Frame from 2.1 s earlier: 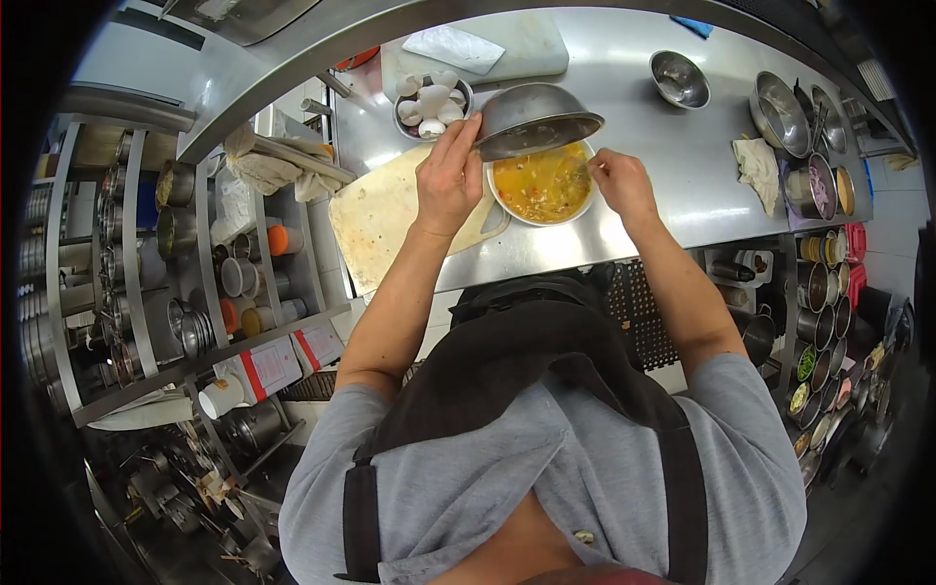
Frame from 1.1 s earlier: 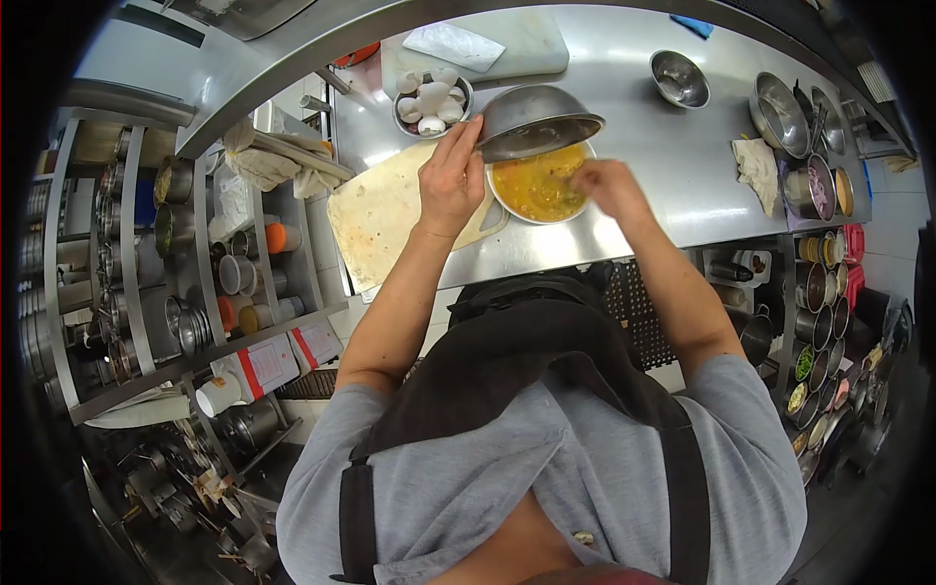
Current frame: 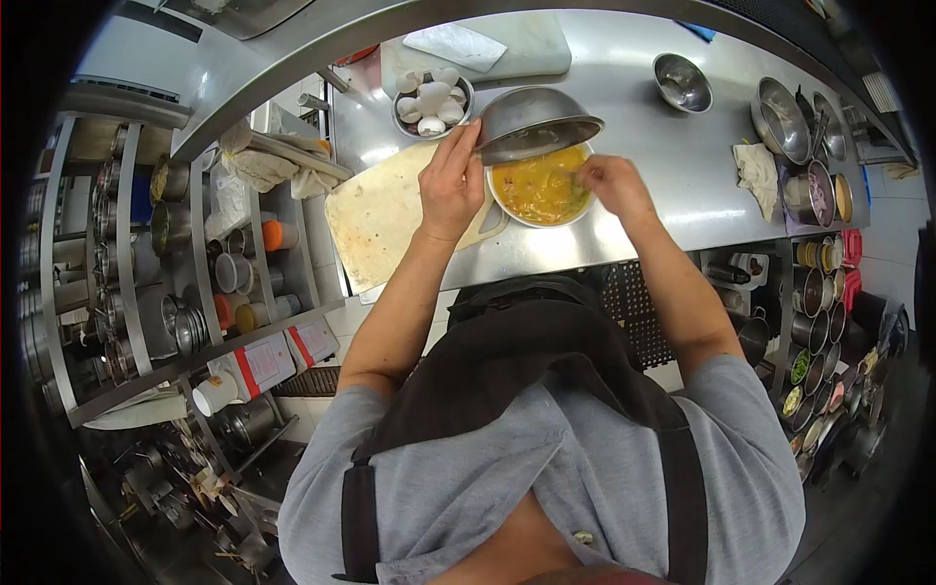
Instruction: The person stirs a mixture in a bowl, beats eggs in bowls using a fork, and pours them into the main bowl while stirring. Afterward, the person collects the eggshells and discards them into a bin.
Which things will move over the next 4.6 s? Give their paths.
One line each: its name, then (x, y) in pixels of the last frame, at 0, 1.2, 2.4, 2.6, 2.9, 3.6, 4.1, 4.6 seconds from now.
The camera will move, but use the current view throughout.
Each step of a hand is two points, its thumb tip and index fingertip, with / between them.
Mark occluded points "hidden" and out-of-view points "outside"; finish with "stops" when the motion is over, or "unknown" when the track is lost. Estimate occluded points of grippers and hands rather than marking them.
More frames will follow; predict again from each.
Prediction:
steel mixing bowl: (537, 124) (471, 113) (405, 200) stops
metal fork: (570, 178) (567, 212) (579, 171) (574, 187) (560, 184) (564, 187) (574, 165) (575, 208)
left hand: (471, 156)/(477, 123) (446, 166)/(449, 162) (379, 241)/(386, 239) (364, 263)/(365, 253) (488, 185)/(498, 160) (478, 182)/(485, 153) (313, 303)/(311, 298) (413, 365)/(415, 364)
right hand: (575, 183)/(576, 184) (580, 214)/(582, 216) (584, 175)/(588, 177) (587, 184)/(590, 187) (580, 185)/(581, 186) (579, 189)/(582, 188) (600, 173)/(601, 173) (586, 207)/(588, 204)

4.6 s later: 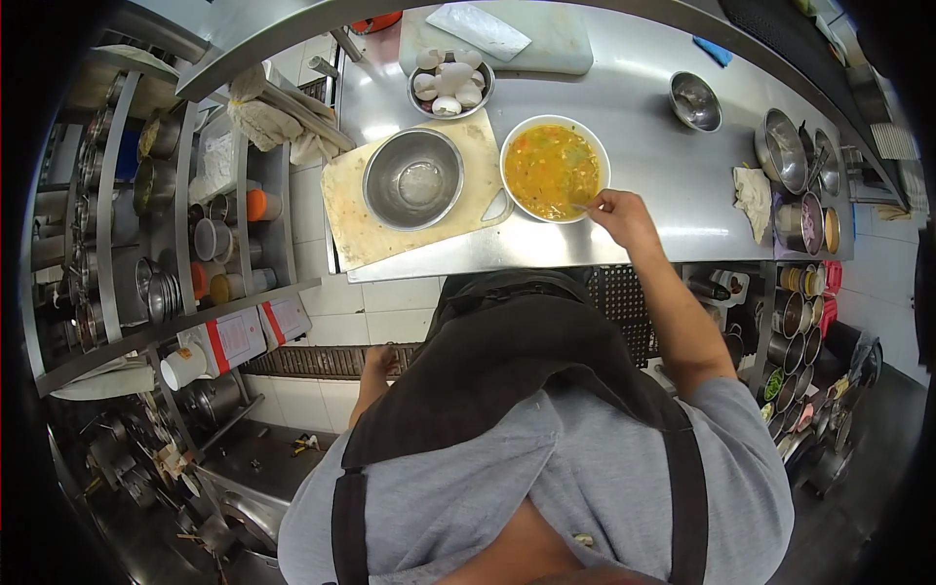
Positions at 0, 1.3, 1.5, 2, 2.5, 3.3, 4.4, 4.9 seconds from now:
metal fork: (584, 206) (570, 187) (579, 172) (605, 167) (602, 200) hidden (592, 203) (592, 203)
small steel bowl of eggshells: (450, 83) (450, 83) (450, 83) (450, 83) (450, 83) (450, 83) (440, 87) (370, 150)
left hand: (393, 350)/(394, 350) (388, 326)/(388, 322) (387, 326)/(388, 322) (389, 317)/(390, 313) (391, 316)/(393, 313) (392, 320)/(393, 319) (418, 95)/(412, 91) (351, 154)/(345, 142)
right hand: (595, 206)/(597, 204) (590, 187)/(592, 187) (589, 177)/(593, 173) (631, 183)/(632, 183) (608, 211)/(612, 197) (599, 265)/(587, 232) (598, 359)/(608, 342) (473, 411)/(482, 399)

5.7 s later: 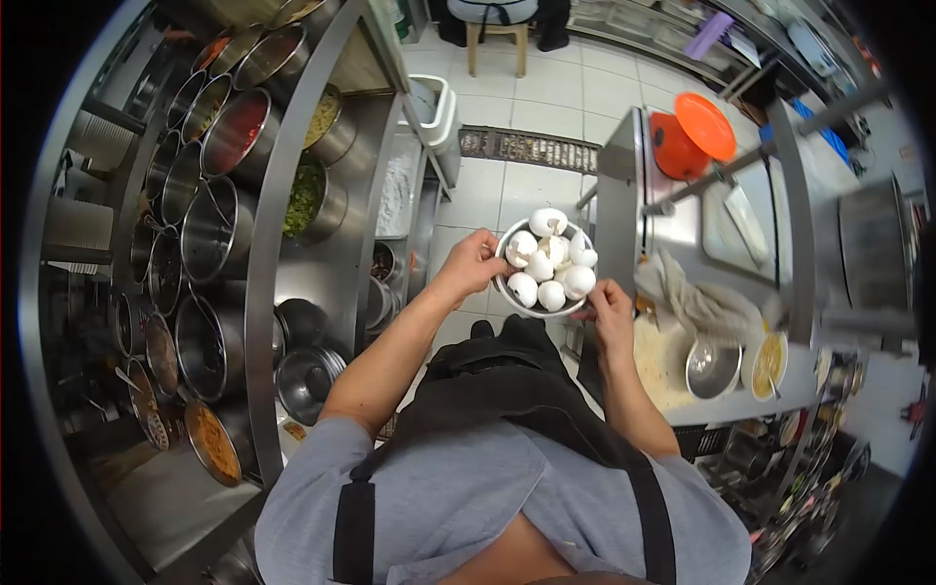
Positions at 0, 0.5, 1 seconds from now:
small steel bowl of eggshells: (546, 266) (456, 106) (411, 80)
left hand: (508, 268)/(503, 253) (407, 202)/(405, 202) (388, 285)/(385, 287)
right hand: (594, 283)/(586, 291) (488, 111)/(490, 116) (409, 92)/(414, 95)

